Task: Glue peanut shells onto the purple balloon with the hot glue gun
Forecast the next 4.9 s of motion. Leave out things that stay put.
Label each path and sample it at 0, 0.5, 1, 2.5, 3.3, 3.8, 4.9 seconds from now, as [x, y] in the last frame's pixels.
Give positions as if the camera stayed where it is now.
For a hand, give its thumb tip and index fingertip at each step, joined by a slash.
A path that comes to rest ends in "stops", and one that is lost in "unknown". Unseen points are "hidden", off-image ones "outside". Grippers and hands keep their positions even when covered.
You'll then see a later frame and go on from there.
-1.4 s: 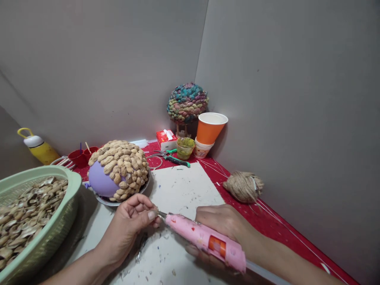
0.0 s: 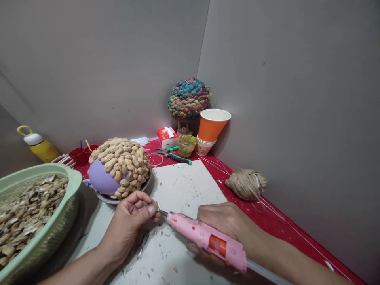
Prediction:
pink hot glue gun: [206, 238] [206, 237] [205, 222] hidden [153, 138] [154, 140] [155, 142]
purple balloon covered with peanut shells: [119, 168] [119, 168] [119, 168] [127, 165] stops
peanut shell: [154, 206] [154, 204] [159, 210] [130, 180] [129, 176] [127, 176] hidden
left hand: [158, 207]/[150, 205] [157, 205]/[150, 204] [159, 210]/[151, 210] [115, 207]/[127, 196] [116, 197]/[127, 194] [115, 197]/[125, 196] [116, 194]/[120, 168]
right hand: [184, 241]/[204, 235] [183, 236]/[207, 235] [190, 224]/[208, 228] unknown

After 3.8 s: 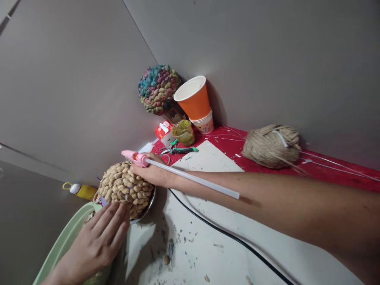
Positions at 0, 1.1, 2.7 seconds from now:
pink hot glue gun: [137, 158] [137, 162] [148, 155]
left hand: [118, 228]/[129, 222] [117, 226]/[104, 207] [107, 222]/[92, 211]

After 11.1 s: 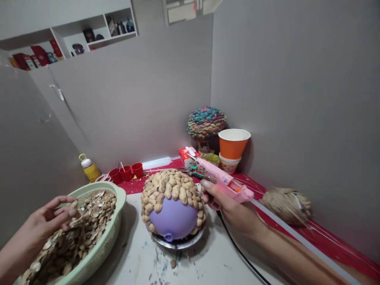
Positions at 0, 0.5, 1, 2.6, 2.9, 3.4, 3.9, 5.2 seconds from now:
pink hot glue gun: [223, 180] [221, 179] [218, 179] [223, 180] [222, 200] [215, 212] [292, 210] hidden
peanut shell: [74, 207] [155, 213] [165, 204] [169, 209] [188, 223] [196, 235] [173, 214] hidden
left hand: [82, 207]/[78, 206] [157, 225]/[158, 216] [165, 211]/[164, 216] [166, 217]/[167, 217] [174, 232]/[180, 226] [187, 237]/[194, 238] [168, 207]/[165, 200] unknown
right hand: [201, 180]/[206, 198] [201, 180]/[211, 198] [201, 180]/[209, 196] [202, 181]/[213, 198] [199, 226]/[195, 212] [196, 234]/[201, 236] [224, 208]/[218, 201] unknown

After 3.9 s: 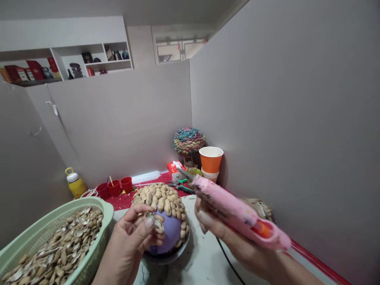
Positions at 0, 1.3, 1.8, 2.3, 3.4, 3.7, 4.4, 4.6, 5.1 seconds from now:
pink hot glue gun: [237, 212] hidden hidden [235, 233] [231, 268] [229, 269] stops
peanut shell: [157, 224] hidden [182, 278] outside [179, 243] stops

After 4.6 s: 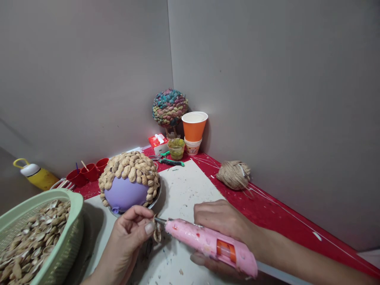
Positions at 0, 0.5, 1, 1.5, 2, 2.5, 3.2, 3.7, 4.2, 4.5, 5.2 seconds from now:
peanut shell: [157, 230] [158, 230] [159, 230] [158, 230] [157, 229] [156, 226] [154, 224] [152, 222] [150, 220] [149, 219] [147, 218]
left hand: [155, 222]/[151, 217] [155, 224]/[149, 216] [155, 223]/[149, 215] [154, 225]/[146, 221] [154, 223]/[145, 219] [153, 224]/[144, 217] [149, 222]/[139, 215] [147, 219]/[138, 212] [145, 219]/[135, 212] [144, 217]/[134, 210] [142, 218]/[132, 210]
right hand: [190, 257]/[210, 246] [188, 251]/[211, 243] [188, 248]/[212, 243] [188, 248]/[210, 242] [188, 247]/[211, 243] [189, 248]/[212, 244] [189, 251]/[213, 244] [189, 250]/[213, 246] [191, 257]/[211, 249] [188, 255]/[208, 247] [190, 257]/[209, 246]

